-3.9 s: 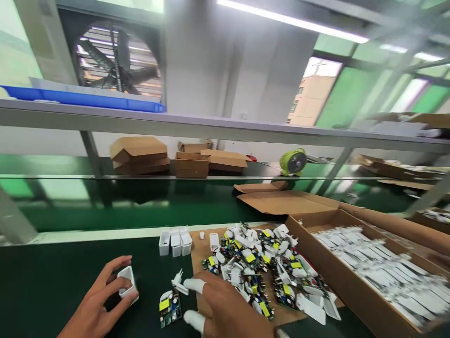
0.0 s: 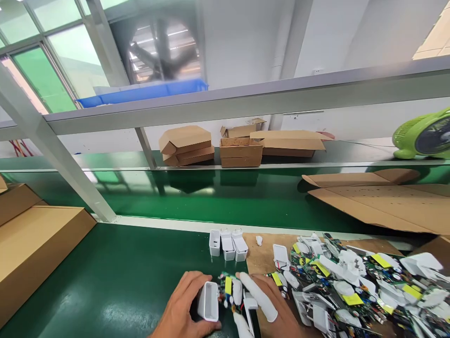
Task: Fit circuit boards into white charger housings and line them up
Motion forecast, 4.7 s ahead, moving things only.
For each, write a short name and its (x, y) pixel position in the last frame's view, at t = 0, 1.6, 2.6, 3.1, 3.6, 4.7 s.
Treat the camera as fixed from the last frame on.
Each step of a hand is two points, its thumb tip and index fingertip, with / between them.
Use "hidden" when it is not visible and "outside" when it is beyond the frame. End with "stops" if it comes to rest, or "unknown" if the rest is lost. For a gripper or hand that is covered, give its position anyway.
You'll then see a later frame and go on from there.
white charger housing: (208, 301) (206, 301) hidden hidden (198, 302) (203, 304)
green circuit board with plug cap: (229, 289) (218, 300) hidden hidden hidden hidden
left hand: (216, 326)/(214, 281) (208, 304)/(212, 277) (223, 308)/(216, 267) unknown
right hand: (250, 310)/(240, 276) (241, 322)/(225, 282) unknown

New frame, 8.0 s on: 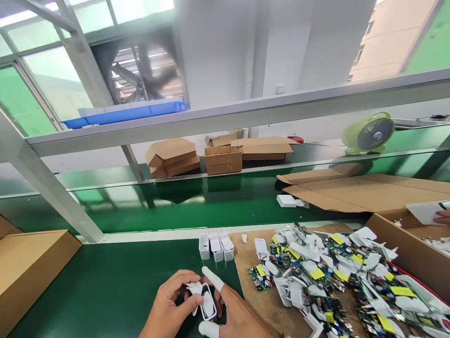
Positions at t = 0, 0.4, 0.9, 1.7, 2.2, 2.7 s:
white charger housing: (207, 302) (207, 306) (207, 303) (210, 295) (210, 295) (206, 273)
green circuit board with plug cap: (207, 303) (208, 307) (207, 304) (211, 297) (211, 297) (206, 272)
white charger housing: (204, 247) (204, 247) (204, 247) (204, 247) (204, 247) (178, 266)
left hand: (200, 295)/(200, 284) (202, 292)/(198, 284) (196, 253)/(193, 241) (218, 249)/(218, 216) (207, 254)/(199, 222) (173, 283)/(175, 243)
right hand: (208, 328)/(202, 273) (207, 332)/(200, 278) (208, 313)/(208, 279) (244, 253)/(229, 241) (247, 258)/(233, 243) (214, 293)/(202, 265)

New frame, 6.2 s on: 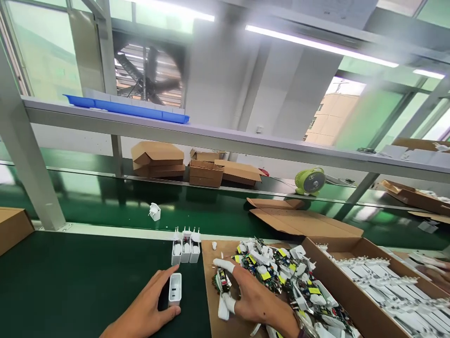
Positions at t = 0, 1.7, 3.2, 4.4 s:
white charger housing: (175, 289) (164, 291) (164, 282) (165, 281)
green circuit board with plug cap: (222, 280) (190, 284) (175, 279) (176, 277)
left hand: (172, 307)/(176, 267) (161, 321)/(170, 261) (157, 297)/(167, 258) (159, 293)/(168, 256)
right hand: (237, 302)/(213, 263) (205, 297)/(191, 275) (192, 305)/(178, 271) (191, 292)/(181, 264)

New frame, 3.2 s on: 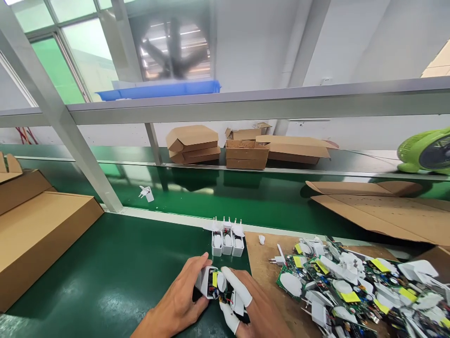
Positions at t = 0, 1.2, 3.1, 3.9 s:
white charger housing: (205, 282) (205, 283) (215, 284) (210, 245)
green circuit board with plug cap: (217, 282) (218, 282) hidden (209, 239)
left hand: (200, 294)/(207, 257) (201, 292)/(207, 257) (225, 319)/(204, 261) (211, 252)/(200, 227)
right hand: (239, 315)/(219, 274) (236, 302)/(222, 268) (238, 278)/(216, 282) (243, 259)/(241, 238)

